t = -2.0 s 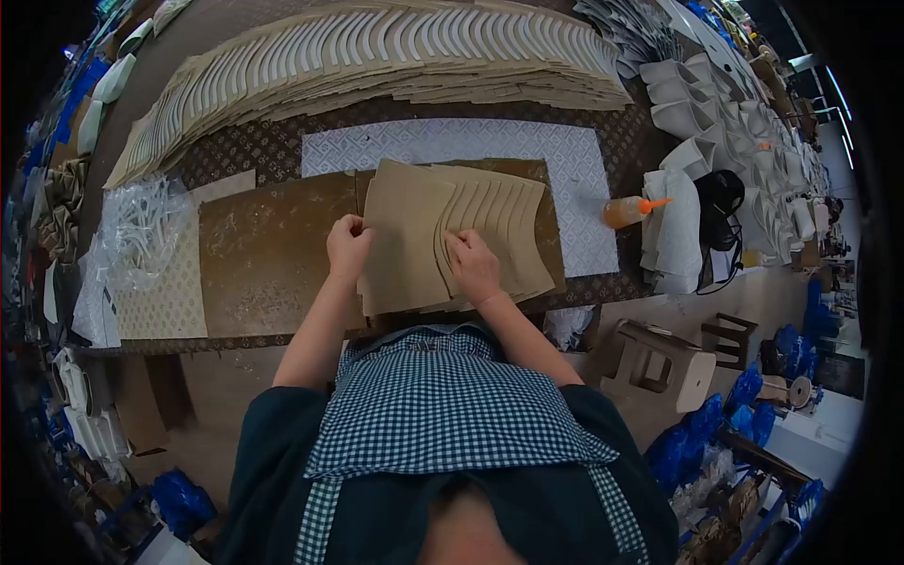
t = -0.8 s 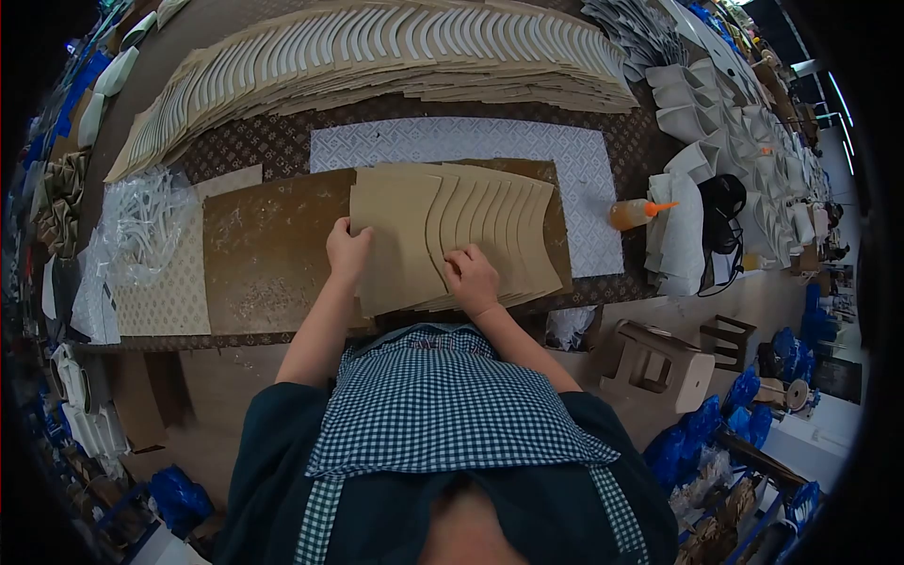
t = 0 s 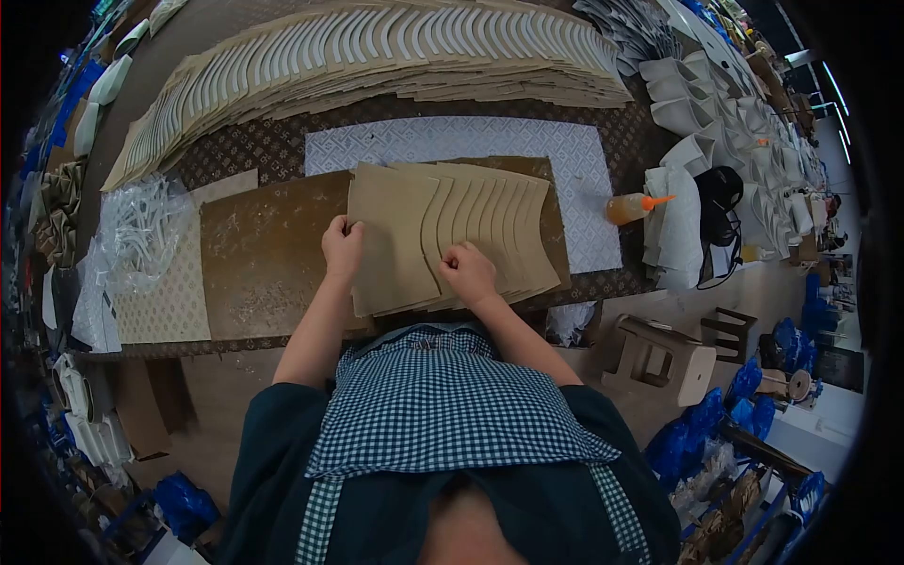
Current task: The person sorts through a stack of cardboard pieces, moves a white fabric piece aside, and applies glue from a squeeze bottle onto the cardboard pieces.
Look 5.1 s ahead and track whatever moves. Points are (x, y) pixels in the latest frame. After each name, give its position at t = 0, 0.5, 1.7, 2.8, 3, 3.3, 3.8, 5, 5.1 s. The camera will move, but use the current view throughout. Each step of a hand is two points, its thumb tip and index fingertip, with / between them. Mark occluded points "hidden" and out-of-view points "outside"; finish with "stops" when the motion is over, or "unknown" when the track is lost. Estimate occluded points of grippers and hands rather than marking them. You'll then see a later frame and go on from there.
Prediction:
bunch of tan curved cardboard pieces: hidden hidden (687, 219) (709, 287) (633, 293) (424, 200) (293, 256) (328, 244) (337, 245)
left hand: (358, 225)/(356, 222) (363, 235)/(343, 212) (410, 234)/(413, 216) (591, 256)/(604, 195) (581, 280)/(590, 236) (370, 223)/(374, 208) (267, 268)/(265, 264) (295, 254)/(293, 256) (306, 253)/(304, 253)

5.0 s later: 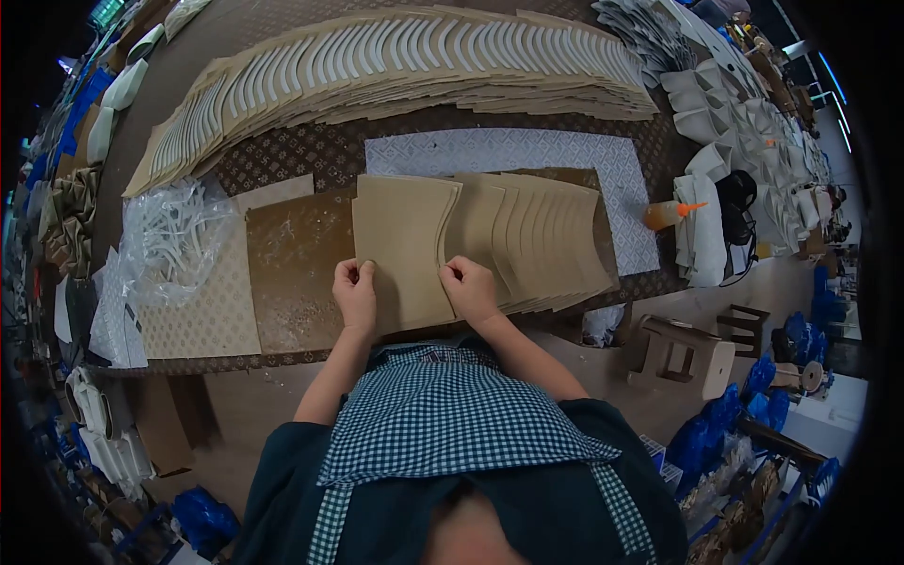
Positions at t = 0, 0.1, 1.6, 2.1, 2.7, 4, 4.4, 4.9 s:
bunch of tan curved cardboard pieces: (404, 251) (412, 253) (424, 255) (420, 255) (415, 257) (399, 262) (390, 263) (391, 255)
left hand: (367, 262)/(364, 264) (378, 260)/(375, 261) (391, 263)/(386, 267) (388, 262)/(383, 265) (381, 263)/(377, 265) (362, 264)/(357, 265) (355, 263)/(352, 264) (398, 265)/(397, 241)
right hand: (445, 270)/(447, 272) (463, 271)/(465, 273) (466, 260)/(464, 264) (470, 266)/(473, 268) (468, 270)/(470, 266) (458, 273)/(454, 262) (458, 273)/(454, 263) (479, 287)/(480, 281)

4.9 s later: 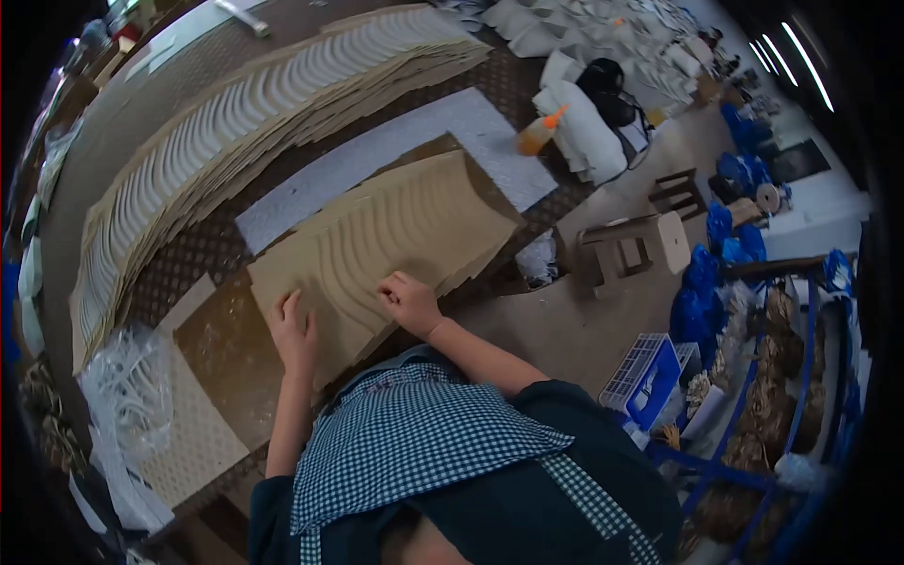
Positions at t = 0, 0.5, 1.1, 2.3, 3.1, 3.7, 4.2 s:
bunch of tan curved cardboard pieces: hidden (595, 129) (592, 118) (434, 240) (277, 345) (277, 351) (265, 358)
left hand: (309, 314)/(297, 294) (358, 289)/(354, 275) (379, 284)/(372, 273) (407, 282)/(400, 263) (265, 363)/(268, 357) (254, 369)/(258, 361) (256, 372)/(262, 363)
right hand: (387, 295)/(385, 289) (581, 185)/(587, 178) (594, 161)/(599, 145) (497, 152)/(452, 168) (307, 324)/(303, 336) (308, 340)/(307, 347) (303, 344)/(304, 353)

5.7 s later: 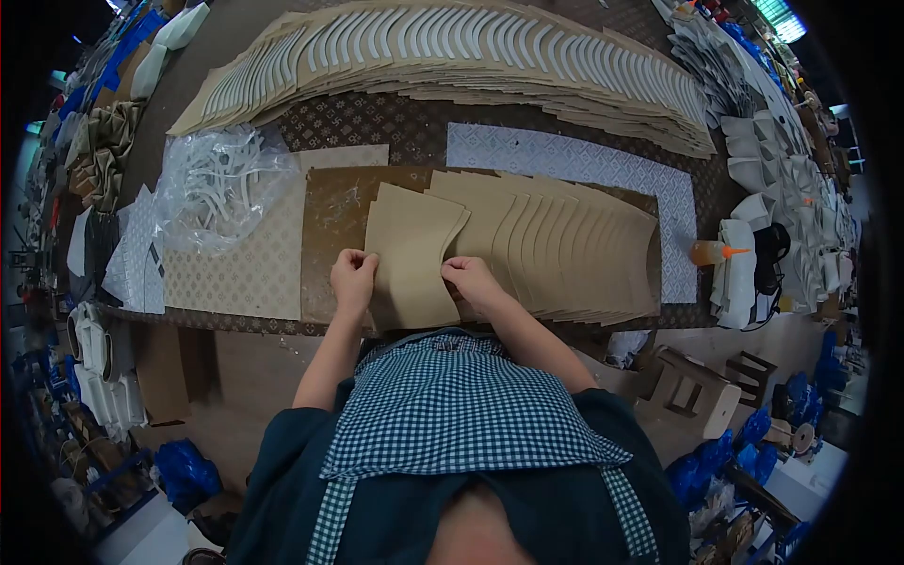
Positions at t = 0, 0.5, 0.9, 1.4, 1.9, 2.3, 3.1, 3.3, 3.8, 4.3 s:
bunch of tan curved cardboard pieces: (411, 257) (398, 252) (408, 250) (424, 248) (421, 246) (422, 247) (412, 246) (410, 247) (403, 246) (410, 239)
left hand: (373, 257)/(365, 259) (360, 251)/(355, 256) (370, 247)/(367, 249) (398, 243)/(395, 241) (390, 244)/(385, 243) (388, 241)/(383, 240) (380, 241)/(375, 240) (378, 242)/(374, 240) (368, 237)/(366, 236) (404, 238)/(401, 221)
right hand: (438, 266)/(434, 273) (432, 265)/(429, 270) (455, 259)/(454, 266) (475, 256)/(482, 260) (475, 259)/(483, 261) (475, 259)/(483, 261) (466, 260)/(464, 253) (467, 260)/(464, 253) (467, 260)/(464, 253) (542, 272)/(543, 266)

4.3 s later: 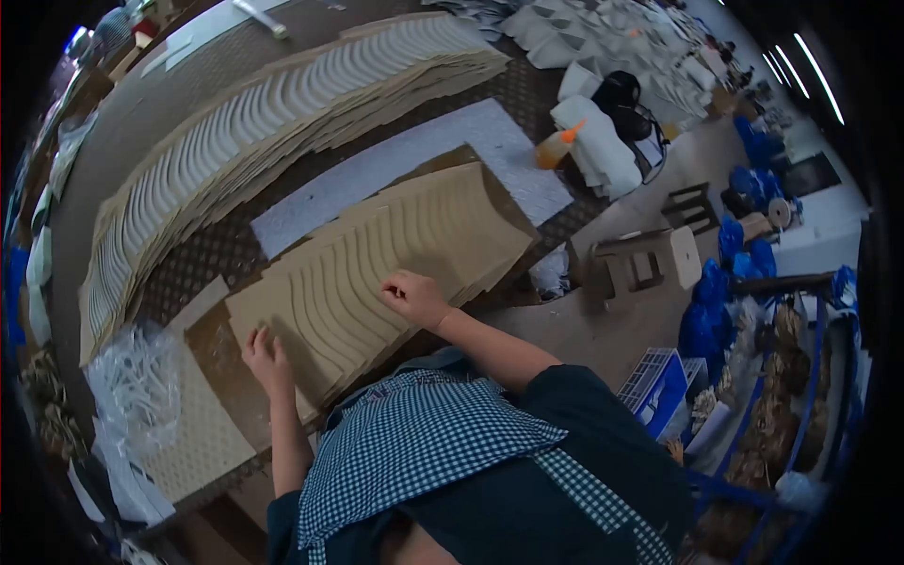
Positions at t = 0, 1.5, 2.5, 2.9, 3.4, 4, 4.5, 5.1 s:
bunch of tan curved cardboard pieces: hidden (621, 116) (222, 396) (235, 397) (226, 393) (238, 386) stops
left hand: (274, 342)/(263, 330) (363, 300)/(357, 292) (220, 418)/(222, 402) (222, 414)/(220, 412) (216, 410)/(218, 401) (221, 402)/(225, 398) stops
right hand: (387, 294)/(386, 288) (652, 139)/(657, 136) (231, 323)/(228, 349) (253, 379)/(256, 385) (230, 377)/(230, 386) (306, 354)/(315, 348) (314, 350)/(321, 346) (261, 365)/(267, 369)

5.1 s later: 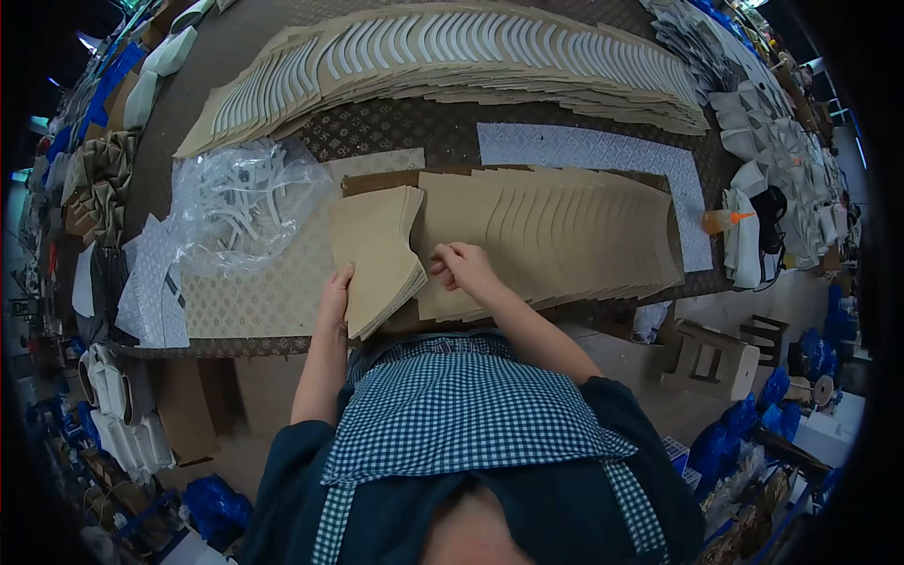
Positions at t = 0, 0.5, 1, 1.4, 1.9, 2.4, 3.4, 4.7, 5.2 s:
bunch of tan curved cardboard pieces: (376, 257) (375, 257) (373, 263) (397, 253) (418, 253) (421, 250) (411, 252) (399, 250) (391, 251)
left hand: (349, 267)/(355, 263) (347, 268)/(355, 266) (348, 269)/(348, 267) (365, 260)/(364, 252) (394, 253)/(390, 252) (396, 251)/(388, 250) (387, 255)/(383, 252) (373, 254)/(369, 253) (365, 253)/(361, 252)
right hand: (440, 249)/(435, 257) (411, 240)/(389, 247) (410, 251)/(414, 251) (443, 251)/(447, 254) (467, 248)/(472, 252) (469, 248)/(475, 252) (470, 250)/(476, 251) (462, 259)/(458, 246) (450, 259)/(445, 249)

